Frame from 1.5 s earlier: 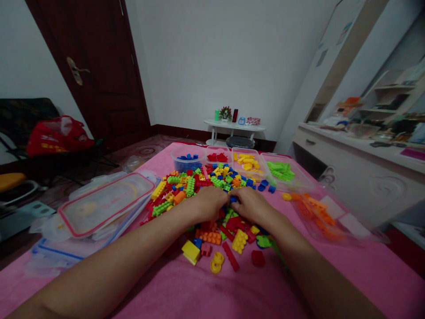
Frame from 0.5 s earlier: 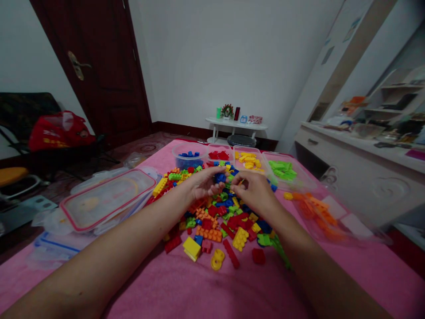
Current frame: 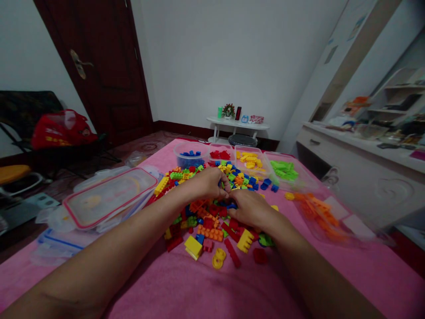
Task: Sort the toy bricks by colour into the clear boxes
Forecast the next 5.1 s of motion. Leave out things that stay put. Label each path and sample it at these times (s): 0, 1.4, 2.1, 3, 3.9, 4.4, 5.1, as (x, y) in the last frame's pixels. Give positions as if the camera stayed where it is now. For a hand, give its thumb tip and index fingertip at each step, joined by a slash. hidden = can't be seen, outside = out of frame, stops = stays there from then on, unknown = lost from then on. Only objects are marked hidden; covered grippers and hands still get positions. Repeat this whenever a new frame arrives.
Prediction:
handful of blue bricks: (222, 184) (229, 195) hidden hidden hidden hidden hidden
long red brick: hidden hidden hidden (226, 202) (242, 183) hidden hidden
left hand: (226, 196)/(227, 193) (234, 168)/(243, 184) (203, 136)/(202, 137) (225, 168)/(226, 169) (218, 154)/(222, 161) (164, 117)/(173, 120) (159, 112)/(169, 113)
right hand: (231, 209)/(228, 202) (230, 180)/(228, 169) (245, 168)/(242, 168) (228, 211)/(228, 202) (240, 173)/(236, 174) (201, 150)/(199, 148) (180, 186)/(181, 185)

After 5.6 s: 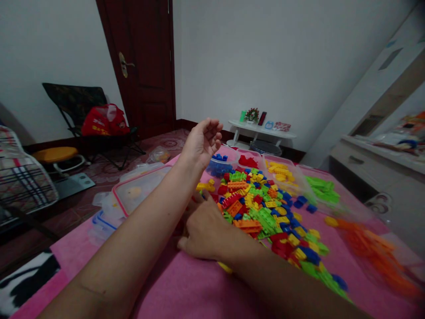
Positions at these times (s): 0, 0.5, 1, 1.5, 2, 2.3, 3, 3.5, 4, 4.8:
pile of mixed toy bricks: (256, 215) (257, 219) (263, 228) (266, 229) stops
handful of red bricks: hidden hidden hidden hidden hidden hidden (276, 184) (264, 190) (280, 194) (286, 198)
left hand: (212, 117)/(220, 120) (236, 144)/(238, 153) (230, 185)/(230, 186) (231, 203)/(231, 197) (225, 184)/(225, 182) (221, 184)/(224, 182) (219, 196)/(225, 194) (260, 184)/(261, 175) (266, 190)/(264, 186) (249, 204)/(250, 197)
right hand: (177, 232)/(180, 212) (233, 213)/(234, 212) (285, 209)/(287, 215) (291, 245)/(289, 230) (277, 204)/(275, 192) (258, 237)/(241, 231) (278, 190)/(274, 181) (270, 191)/(267, 189) (286, 185)/(283, 187) (288, 183)/(282, 184)

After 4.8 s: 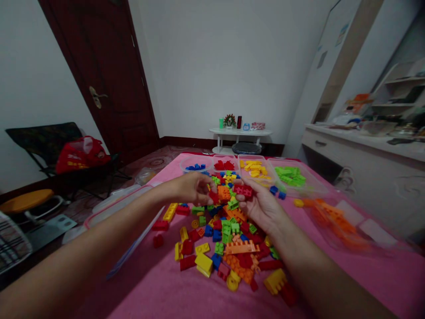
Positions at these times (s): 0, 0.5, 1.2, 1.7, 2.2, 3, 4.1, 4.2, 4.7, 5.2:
left hand: (212, 205)/(214, 199) (242, 185)/(241, 184) (224, 173)/(225, 173) (217, 177)/(220, 173) (232, 196)/(233, 192) (232, 190)/(230, 195) (211, 200)/(208, 200) (208, 204)/(206, 204) (211, 217)/(210, 211) (231, 182)/(238, 192)
right hand: (242, 178)/(239, 180) (240, 180)/(239, 183) (246, 178)/(242, 177) (238, 136)/(237, 146) (273, 187)/(274, 183) (270, 199)/(269, 197) (286, 194)/(285, 190) (290, 200)/(288, 194) (286, 204)/(285, 199) (249, 183)/(245, 174)

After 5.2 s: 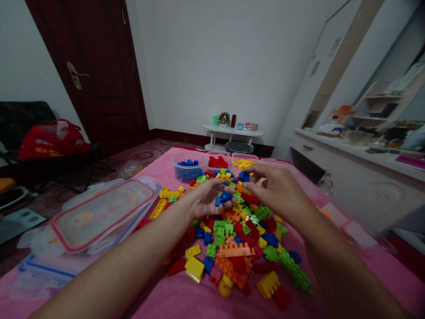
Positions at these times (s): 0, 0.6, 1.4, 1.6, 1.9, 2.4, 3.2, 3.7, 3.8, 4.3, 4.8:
long orange bricks: hidden hidden hidden hidden hidden hidden (231, 182) (231, 187) (235, 185) (264, 174) hidden
square orange brick: hidden hidden hidden hidden hidden hidden (218, 192) (224, 199) (222, 197) (230, 196) (233, 195)
left hand: (228, 181)/(234, 191) (225, 174)/(235, 186) (203, 155)/(202, 154) (219, 176)/(217, 177) (207, 209)/(207, 205) (203, 213)/(205, 199) (216, 192)/(222, 186) (228, 190)/(230, 178) (229, 187)/(227, 178) (234, 186)/(235, 177) (237, 183)/(234, 183)
right hand: (247, 182)/(243, 173) (237, 180)/(232, 173) (251, 171)/(246, 170) (248, 186)/(242, 184) (242, 211)/(238, 212) (235, 217)/(229, 213) (230, 180)/(231, 192) (231, 180)/(235, 193) (239, 173)/(236, 184) (265, 169)/(262, 173) (325, 202)/(331, 204)

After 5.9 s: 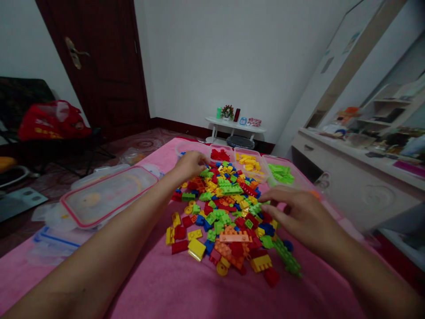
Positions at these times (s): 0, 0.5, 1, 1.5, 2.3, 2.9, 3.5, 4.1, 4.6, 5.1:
handful of red bricks: hidden (245, 185) (236, 193) (252, 182) (243, 186) (237, 143) hidden hidden hidden hidden
left hand: (206, 168)/(209, 165) (195, 191)/(193, 185) (224, 179)/(223, 171) (185, 192)/(189, 189) (244, 168)/(238, 173) (218, 172)/(222, 173) (218, 174)/(222, 174) (222, 173)/(224, 174) (229, 198)/(232, 196) (212, 166)/(216, 169)
right hand: (265, 204)/(259, 203) (244, 192)/(245, 189) (237, 166)/(229, 177) (251, 165)/(244, 168) (240, 168)/(237, 169) (242, 127)/(234, 136) (227, 173)/(222, 171) (248, 176)/(243, 175) (243, 190)/(241, 187) (245, 190)/(247, 192)

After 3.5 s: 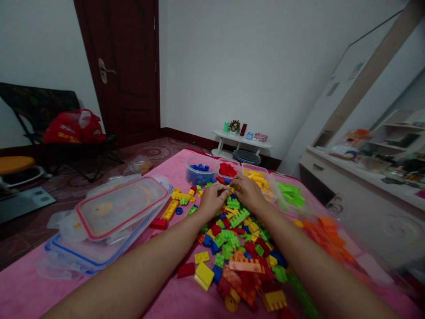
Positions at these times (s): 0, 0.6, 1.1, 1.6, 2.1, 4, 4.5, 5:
left hand: (227, 191)/(231, 192) (231, 191)/(233, 192) (238, 219)/(240, 216) (222, 183)/(225, 186) (215, 224)/(215, 217) (234, 177)/(235, 179) (230, 193)/(234, 190) (228, 209)/(233, 203)
right hand: (235, 190)/(230, 188) (258, 196)/(252, 194) (252, 210)/(249, 206) (254, 211)/(257, 213) (279, 239)/(275, 231) (292, 168)/(289, 175) (264, 193)/(264, 190) (252, 212)/(248, 207)

